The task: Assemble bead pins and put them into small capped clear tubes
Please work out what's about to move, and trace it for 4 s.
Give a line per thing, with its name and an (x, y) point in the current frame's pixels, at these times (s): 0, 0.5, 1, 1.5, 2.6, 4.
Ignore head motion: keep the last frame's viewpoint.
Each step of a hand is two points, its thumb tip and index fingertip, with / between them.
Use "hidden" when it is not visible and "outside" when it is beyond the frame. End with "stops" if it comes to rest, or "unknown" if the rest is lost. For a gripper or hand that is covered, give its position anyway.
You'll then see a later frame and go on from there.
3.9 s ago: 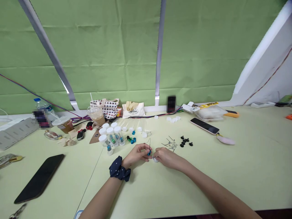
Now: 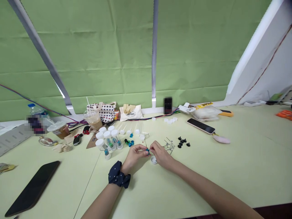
right hand: (153, 150)/(151, 152) (154, 150)/(153, 153) (154, 148)/(153, 152) (153, 148)/(154, 154) (155, 144)/(157, 145) (158, 148)/(152, 150)

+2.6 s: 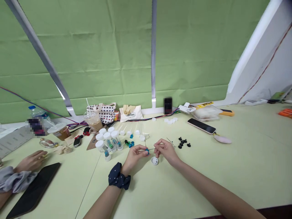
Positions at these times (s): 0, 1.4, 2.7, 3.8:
blue bead pin: (147, 151) (147, 150) (144, 145) (148, 150)
left hand: (148, 152)/(147, 150) (147, 152)/(148, 149) (142, 146)/(143, 143) (148, 153)/(146, 150)
right hand: (156, 145)/(157, 146) (158, 149)/(152, 151) (182, 138)/(181, 139) (151, 154)/(152, 153)

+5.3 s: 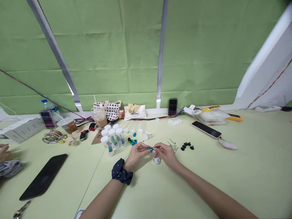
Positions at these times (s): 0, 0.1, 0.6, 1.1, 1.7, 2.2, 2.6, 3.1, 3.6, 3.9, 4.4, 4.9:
right hand: (156, 149)/(154, 150) (155, 148)/(155, 150) (156, 146)/(156, 147) (156, 146)/(155, 151) (157, 144)/(156, 157) (154, 147)/(155, 156) (154, 152)/(155, 150) (155, 149)/(154, 154) (155, 149)/(155, 152) (154, 152)/(155, 148) (155, 150)/(155, 151) (155, 153)/(154, 146)

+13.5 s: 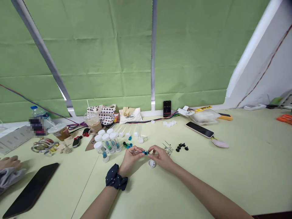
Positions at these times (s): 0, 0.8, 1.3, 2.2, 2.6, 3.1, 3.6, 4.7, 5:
blue bead pin: (146, 153) (146, 153) (146, 153) (146, 153) (145, 153) (147, 156) (140, 124) hidden hidden
small black pin base: (148, 153) (148, 152) (148, 152) (148, 153) (147, 153) (145, 138) (142, 123) hidden hidden
left hand: (144, 154)/(141, 153) (144, 154)/(141, 154) (144, 154)/(141, 153) (144, 155)/(141, 154) (145, 155)/(145, 151) (150, 158)/(150, 156) (141, 144)/(133, 133) (143, 133)/(144, 126) (142, 133)/(144, 129)
right hand: (149, 155)/(149, 153) (149, 155)/(148, 153) (149, 155)/(148, 153) (149, 154)/(148, 154) (149, 154)/(148, 154) (150, 153)/(145, 152) (146, 119)/(143, 120) (151, 126)/(150, 128) (153, 141)/(151, 142)

